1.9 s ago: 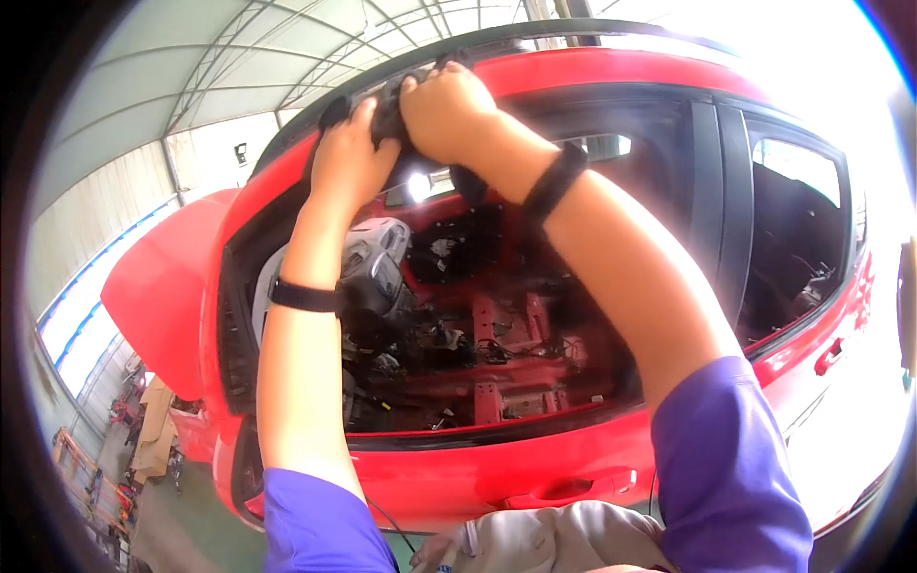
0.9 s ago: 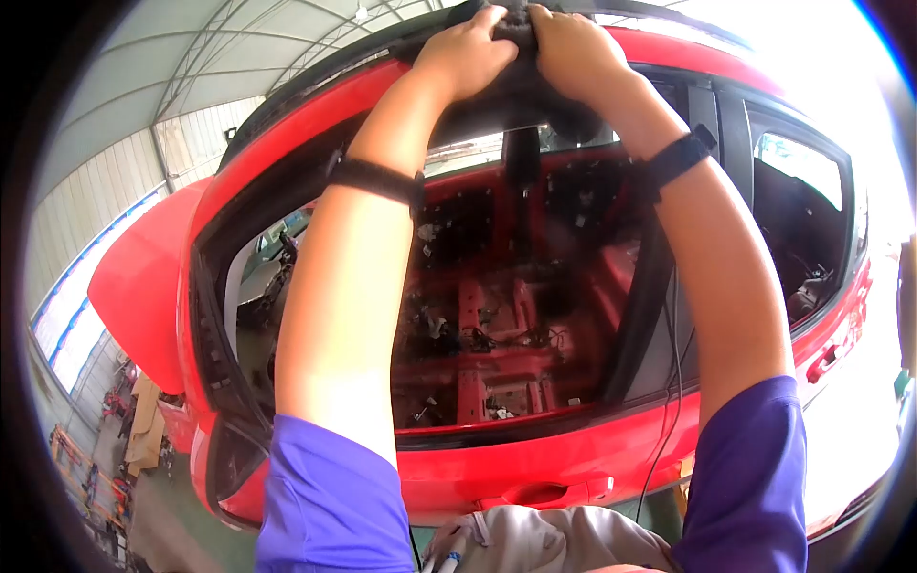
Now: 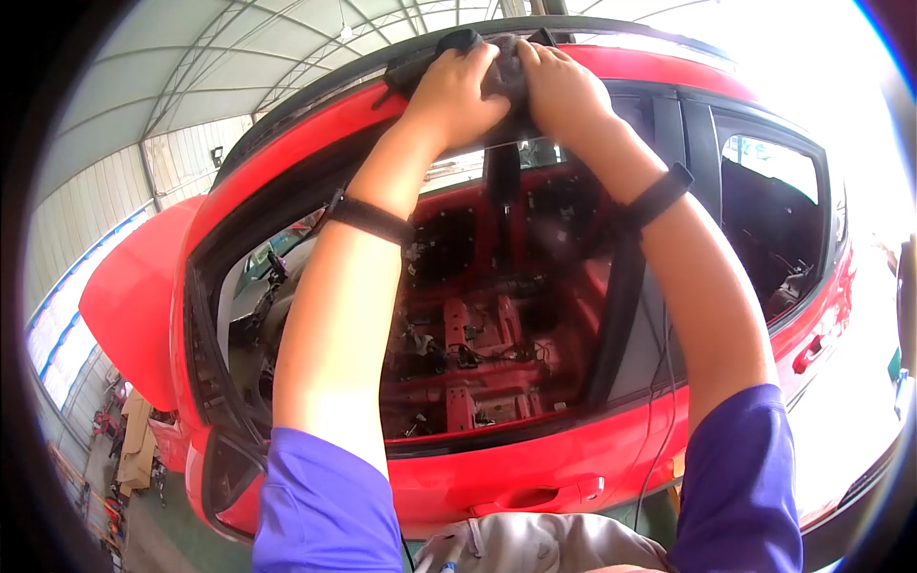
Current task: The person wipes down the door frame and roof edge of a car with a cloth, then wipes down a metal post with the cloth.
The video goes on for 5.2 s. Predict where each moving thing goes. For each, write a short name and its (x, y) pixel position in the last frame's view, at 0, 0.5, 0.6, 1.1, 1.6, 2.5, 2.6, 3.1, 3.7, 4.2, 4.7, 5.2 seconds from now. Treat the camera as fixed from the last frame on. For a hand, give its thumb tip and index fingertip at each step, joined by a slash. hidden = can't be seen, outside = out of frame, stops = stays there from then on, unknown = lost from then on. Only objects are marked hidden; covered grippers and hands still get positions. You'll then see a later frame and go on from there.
dark blue cloth: (506, 72) (506, 74) (506, 69) (489, 105) (233, 205) (353, 114) (307, 139) (173, 239) (266, 170) (219, 193) (188, 242) (326, 155)
left hand: (499, 96)/(496, 48) (497, 94)/(495, 46) (496, 92)/(489, 46) (466, 141)/(474, 91) (236, 224)/(221, 198) (347, 147)/(340, 103) (299, 160)/(292, 127) (177, 248)/(184, 250) (262, 186)/(252, 160) (210, 197)/(213, 187) (196, 253)/(182, 245) (338, 177)/(299, 145)
right hand: (532, 78)/(521, 44) (530, 76)/(520, 41) (524, 68)/(513, 34) (522, 120)/(516, 61) (255, 211)/(235, 169) (380, 115)/(377, 83) (323, 136)/(326, 110) (186, 237)/(187, 216) (282, 168)/(265, 152) (224, 197)/(224, 185) (195, 255)/(193, 227) (344, 156)/(340, 129)

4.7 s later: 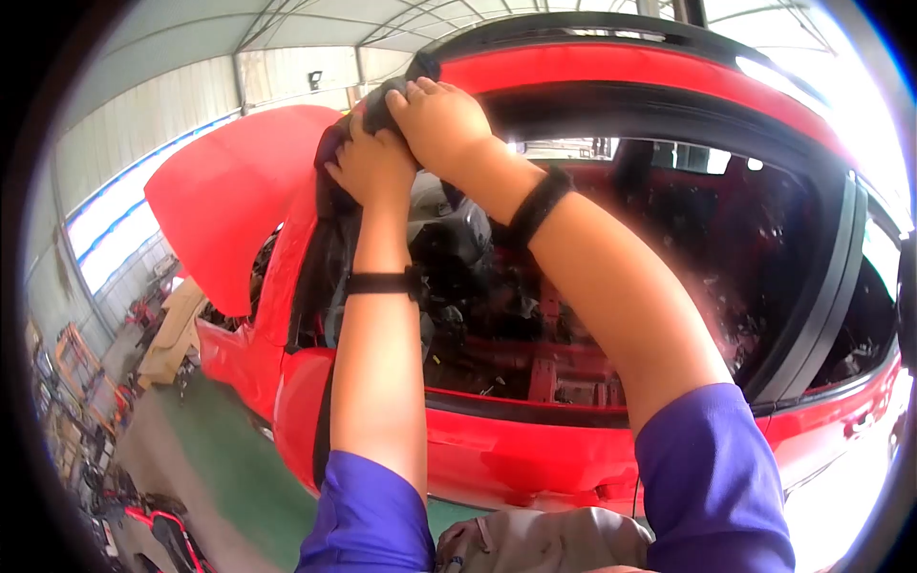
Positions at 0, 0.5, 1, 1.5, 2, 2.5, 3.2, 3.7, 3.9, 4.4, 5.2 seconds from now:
dark blue cloth: (378, 110) (639, 91) (786, 134) (882, 398) outside hidden hidden hidden hidden hidden hidden
left hand: (382, 128)/(358, 115) (638, 117)/(609, 65) (784, 157)/(774, 107) (882, 383)/(884, 363) (815, 548)/(799, 551) unknown
right hand: (393, 127)/(399, 94) (659, 102)/(667, 78) (795, 156)/(801, 140) unknown

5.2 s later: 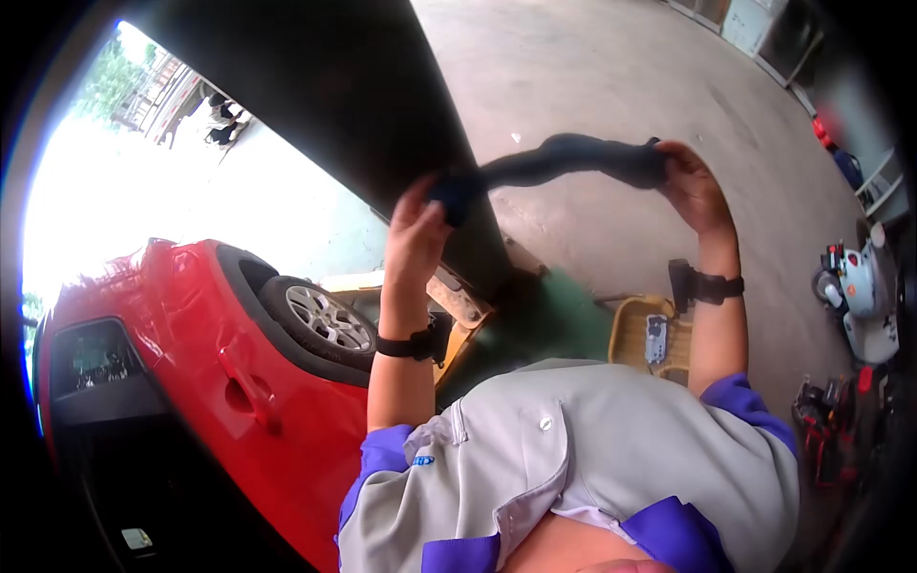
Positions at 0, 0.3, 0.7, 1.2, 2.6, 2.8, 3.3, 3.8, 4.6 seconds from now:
dark blue cloth: (556, 158) (562, 224) (568, 210) (479, 228) (394, 35) (423, 94) (416, 36) (430, 106) outside
left hand: (436, 204)/(436, 181) (473, 199)/(476, 189) (474, 215)/(473, 209) (371, 229)/(375, 215) (416, 49)/(345, 30) (459, 105)/(419, 83) (442, 41)/(376, 15) (464, 109)/(453, 75) outside
right hand: (657, 165)/(646, 155) (665, 185)/(661, 181) (639, 202)/(641, 190) (562, 150)/(552, 157) (437, 55)/(406, 5) (464, 104)/(430, 74) (459, 54)/(432, 26) (462, 116)/(437, 104) outside

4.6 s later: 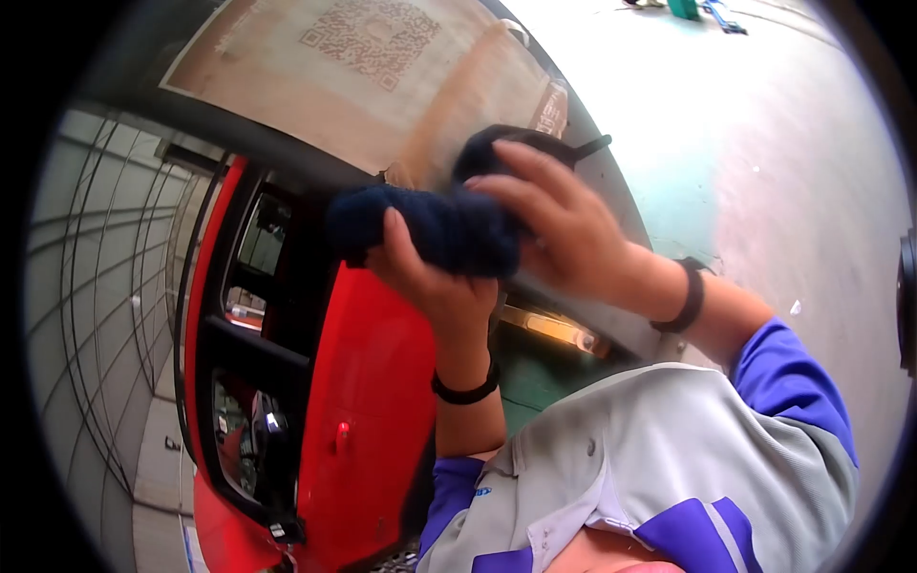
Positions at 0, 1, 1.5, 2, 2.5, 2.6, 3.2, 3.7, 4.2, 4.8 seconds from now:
dark blue cloth: (461, 222) (507, 196) (490, 197) (493, 207) (490, 212) (492, 216) (524, 246) (542, 261) (554, 268) (525, 251)
left hand: (487, 228)/(387, 213) (518, 229)/(485, 214) (521, 234)/(485, 220) (528, 242)/(502, 219) (527, 237)/(506, 217) (530, 241)/(507, 219) (545, 263)/(540, 247) (560, 275)/(549, 261) (573, 280)/(567, 264) (556, 280)/(527, 253)
right hand: (518, 229)/(483, 176) (513, 199)/(505, 129) (502, 192)/(480, 131) (501, 214)/(483, 149) (499, 217)/(483, 154) (511, 230)/(495, 176) (533, 260)/(539, 228) (554, 268)/(568, 244) (571, 276)/(570, 245) (569, 256)/(561, 213)

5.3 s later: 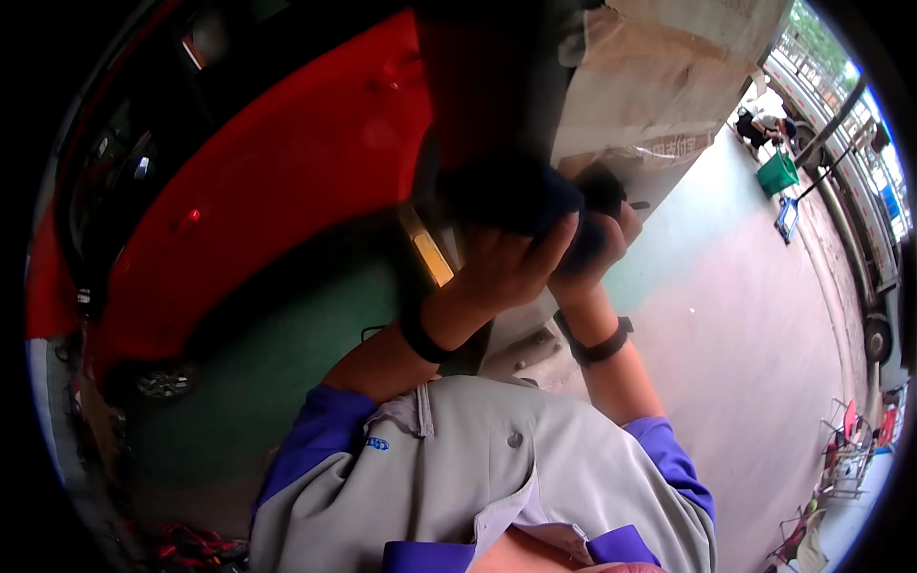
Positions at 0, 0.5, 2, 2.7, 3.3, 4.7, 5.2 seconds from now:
dark blue cloth: (542, 205) (536, 251) (566, 224) (618, 209) (653, 191) (723, 223) (683, 199)
left hand: (559, 241)/(571, 214) (548, 280)/(567, 258) (534, 282)/(555, 252) (628, 251)/(636, 223) (646, 243)/(664, 205) (680, 254)/(684, 217) (668, 247)/(674, 212)
right hand: (548, 221)/(588, 210) (550, 260)/(579, 248) (584, 239)/(620, 218) (642, 218)/(648, 198) (676, 212)/(683, 180) (789, 373)/(804, 380) (716, 228)/(723, 194)

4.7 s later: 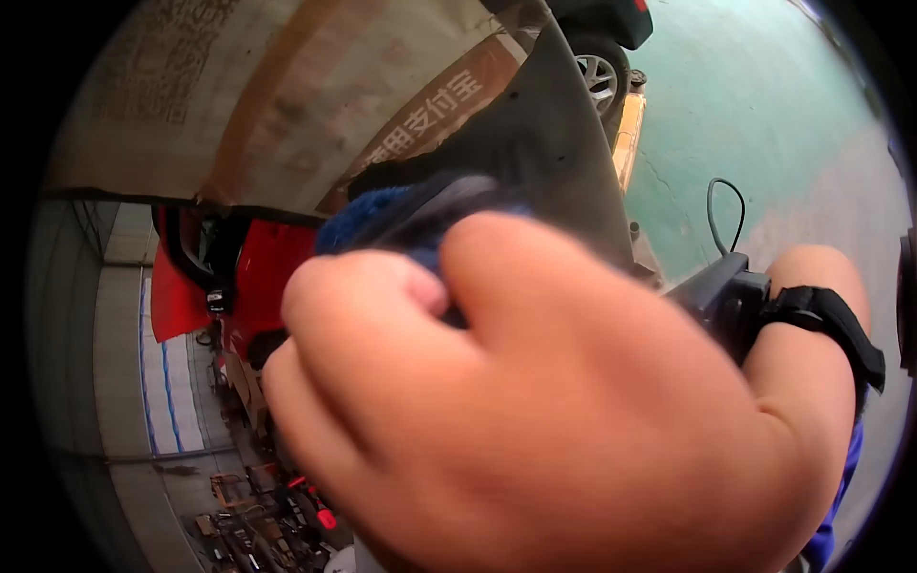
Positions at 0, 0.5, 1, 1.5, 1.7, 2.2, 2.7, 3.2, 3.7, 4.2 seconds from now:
dark blue cloth: (408, 218) (515, 147) (512, 132) (505, 138) (509, 144) (501, 157) (527, 165) (528, 159) (522, 159) (513, 148)
left hand: (550, 217)/(519, 173) (557, 205)/(528, 162) (548, 198)/(520, 154) (537, 206)/(513, 164) (532, 214)/(512, 177) (534, 207)/(513, 177) (552, 220)/(540, 202) (554, 219)/(541, 190) (552, 217)/(542, 187) (545, 209)/(535, 186)
right hand: (414, 460)/(339, 466) (593, 168)/(551, 119) (557, 174)/(528, 131) (541, 189)/(514, 142) (535, 197)/(512, 150) (528, 205)/(505, 151) (550, 220)/(532, 172) (549, 211)/(530, 167) (549, 214)/(524, 169) (546, 212)/(525, 158)

